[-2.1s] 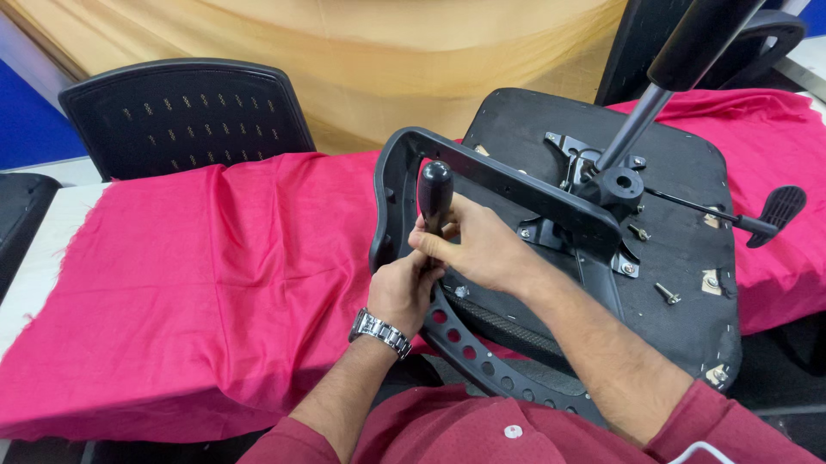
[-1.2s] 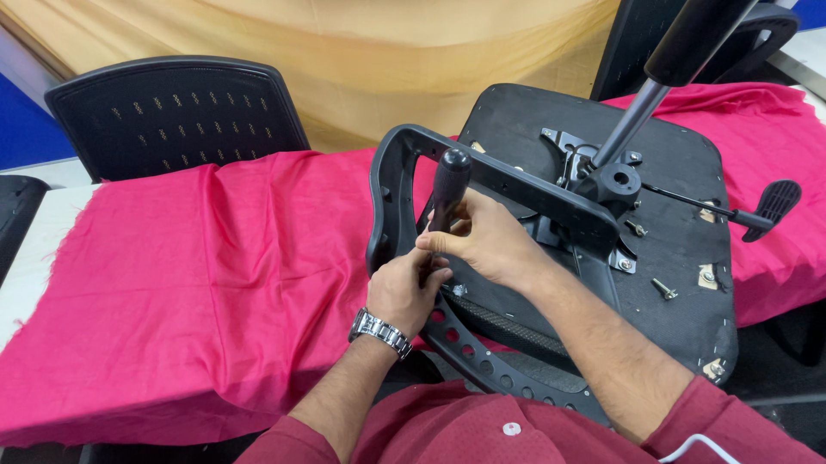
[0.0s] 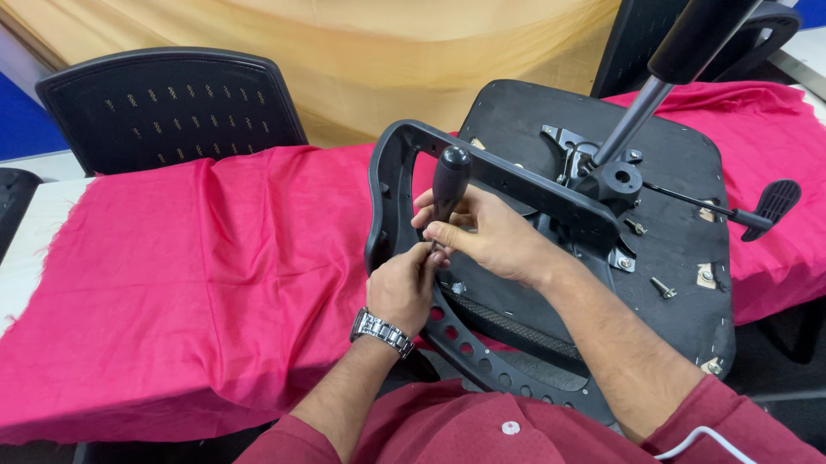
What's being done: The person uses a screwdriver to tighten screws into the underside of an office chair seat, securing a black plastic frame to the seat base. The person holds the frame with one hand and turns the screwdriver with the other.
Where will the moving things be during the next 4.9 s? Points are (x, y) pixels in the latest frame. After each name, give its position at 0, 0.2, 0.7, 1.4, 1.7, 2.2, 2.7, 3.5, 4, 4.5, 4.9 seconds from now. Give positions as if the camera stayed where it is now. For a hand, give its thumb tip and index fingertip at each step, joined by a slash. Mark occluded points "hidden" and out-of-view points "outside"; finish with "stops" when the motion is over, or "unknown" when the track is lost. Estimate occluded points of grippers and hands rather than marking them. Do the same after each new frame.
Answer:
black-handled screwdriver: (445, 196) (451, 196) (445, 194) (444, 191) (444, 193) (496, 161) (563, 185) (557, 213) (553, 192) (497, 154) (490, 165)
black plastic chair frame with holes: (444, 324) (443, 324) (443, 324) (444, 324) (444, 323) (442, 322) (449, 324) (446, 323) (429, 305) (414, 315) (414, 311)
left hand: (439, 251)/(441, 253) (444, 257)/(437, 254) (439, 250)/(441, 251) (435, 252)/(440, 253) (436, 253)/(440, 255) (448, 264)/(439, 248) (447, 265)/(449, 258) (437, 266)/(455, 254) (395, 266)/(372, 256) (373, 273)/(364, 270) (374, 270)/(368, 269)
right hand: (431, 232)/(426, 212) (422, 234)/(429, 220) (430, 229)/(423, 212) (431, 235)/(422, 218) (423, 239)/(427, 225) (470, 191)/(473, 179) (543, 212)/(538, 213) (559, 230)/(555, 198) (557, 212)/(556, 191) (494, 179)/(499, 175) (489, 183)/(495, 172)

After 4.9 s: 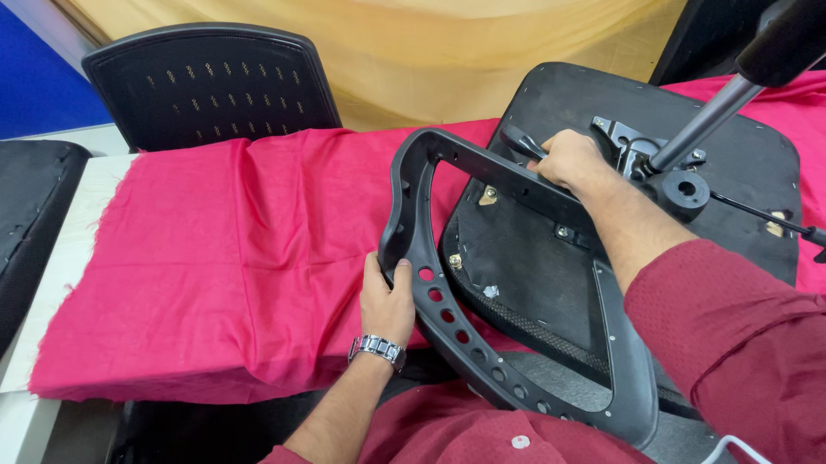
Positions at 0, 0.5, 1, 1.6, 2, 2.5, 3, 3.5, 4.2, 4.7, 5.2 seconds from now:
black-handled screwdriver: (533, 151) (509, 172) (499, 213) (508, 217) (506, 221) (486, 221) (460, 220) (462, 220) (468, 214) (489, 146) (477, 148)
black plastic chair frame with holes: (441, 305) (453, 310) (466, 309) (466, 316) (463, 318) (462, 321) (459, 321) (460, 323) (457, 323) (458, 316) (459, 316)
left hand: (403, 261)/(396, 258) (413, 254)/(405, 271) (443, 258)/(439, 254) (443, 237)/(459, 255) (437, 230)/(457, 251) (436, 233)/(456, 248) (434, 236)/(451, 247) (435, 238)/(452, 249) (432, 240)/(452, 252) (435, 235)/(454, 253) (436, 233)/(453, 253)
right hand: (531, 170)/(538, 158) (496, 191)/(501, 194) (485, 223)/(484, 234) (495, 229)/(490, 237) (495, 232)/(489, 239) (473, 235)/(477, 247) (453, 236)/(459, 249) (442, 239)/(453, 247) (454, 220)/(458, 236) (470, 159)/(458, 167) (457, 163)/(450, 166)

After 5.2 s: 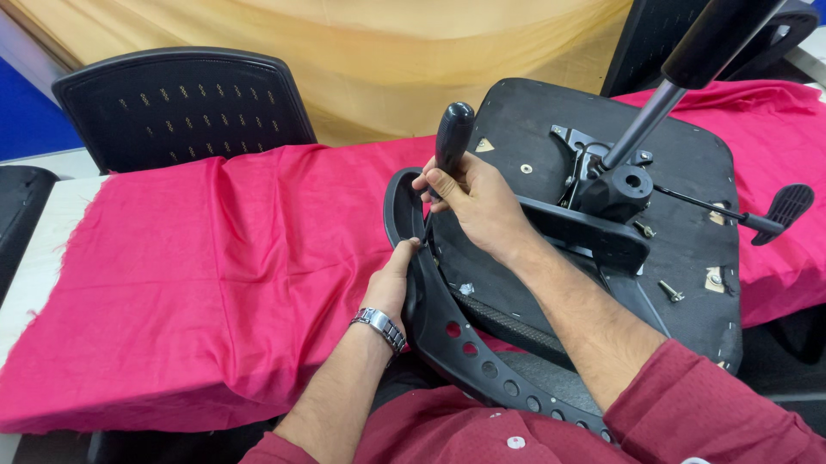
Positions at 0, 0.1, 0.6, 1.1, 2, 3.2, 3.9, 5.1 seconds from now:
left hand: (415, 238)/(432, 257) (414, 238)/(430, 256) (415, 238)/(431, 257) (414, 237)/(426, 258) (411, 235)/(424, 256) (413, 235)/(424, 255) (413, 235)/(423, 255) (413, 234)/(413, 257)

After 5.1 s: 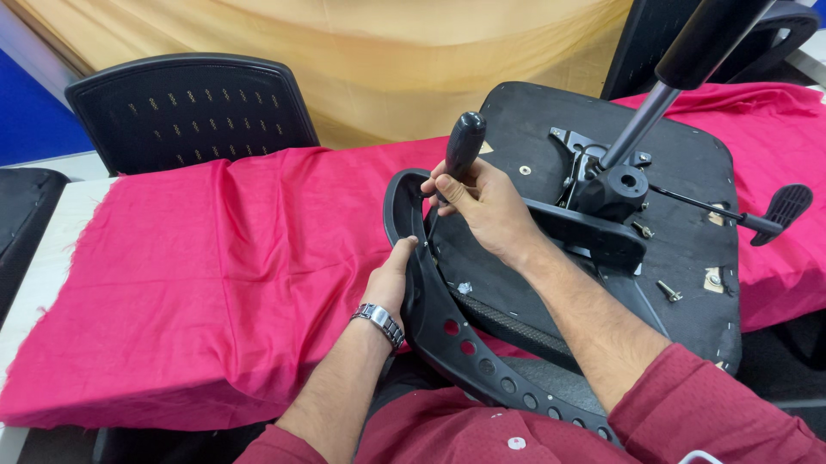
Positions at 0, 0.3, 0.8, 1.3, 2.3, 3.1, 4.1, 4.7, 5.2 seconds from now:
left hand: (412, 236)/(413, 260) (412, 237)/(407, 262) (414, 237)/(413, 260) (413, 237)/(411, 259) (413, 237)/(421, 260) (419, 249)/(420, 237) (423, 244)/(421, 240) (423, 244)/(428, 235) (417, 240)/(380, 197)

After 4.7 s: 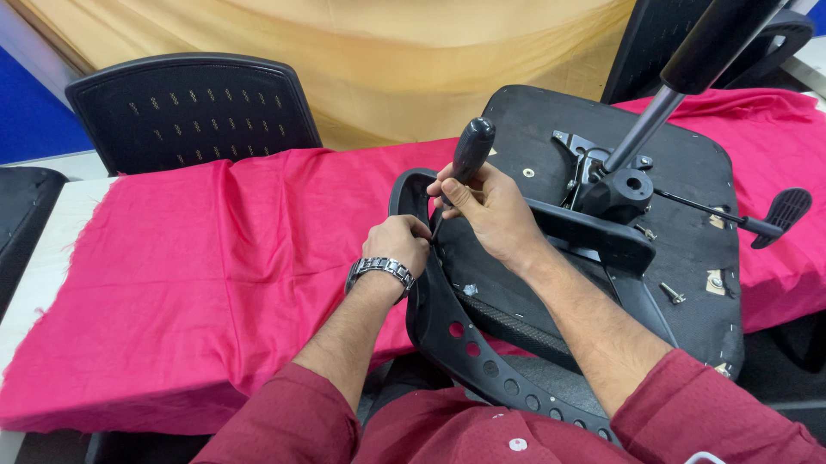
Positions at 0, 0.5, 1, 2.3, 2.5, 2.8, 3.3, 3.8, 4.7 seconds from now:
black-handled screwdriver: (465, 165) (461, 168) (463, 168) (434, 178) (422, 179) (423, 175) (436, 175) (447, 171) (442, 177)
left hand: (422, 245)/(427, 236) (416, 241)/(380, 198) (417, 234)/(413, 243) (433, 244)/(421, 224) (429, 236)/(421, 223) (431, 239)/(424, 228) (436, 233)/(427, 222) (434, 228)/(430, 220) (438, 233)/(433, 224)
right hand: (445, 180)/(439, 176) (439, 186)/(437, 179) (442, 186)/(438, 180) (415, 206)/(422, 188) (413, 204)/(404, 180) (415, 206)/(423, 183) (420, 202)/(417, 181) (427, 197)/(420, 179) (424, 208)/(419, 193)

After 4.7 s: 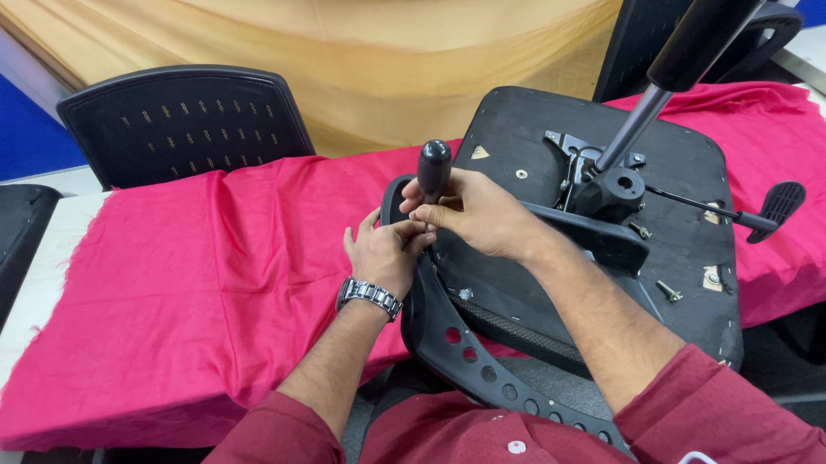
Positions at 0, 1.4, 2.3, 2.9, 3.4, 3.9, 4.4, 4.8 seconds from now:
black-handled screwdriver: (432, 183) (426, 180) (444, 177) (431, 210) (454, 173) stops
left hand: (432, 238)/(427, 230) (436, 237)/(419, 236) (403, 226)/(411, 242) (391, 239)/(387, 258) (401, 230)/(402, 251) (408, 231)/(397, 252) stops
right hand: (415, 215)/(410, 199) (419, 219)/(428, 192) (434, 217)/(435, 207) (416, 240)/(406, 226) (431, 198)/(437, 193) (429, 204)/(436, 197) stops

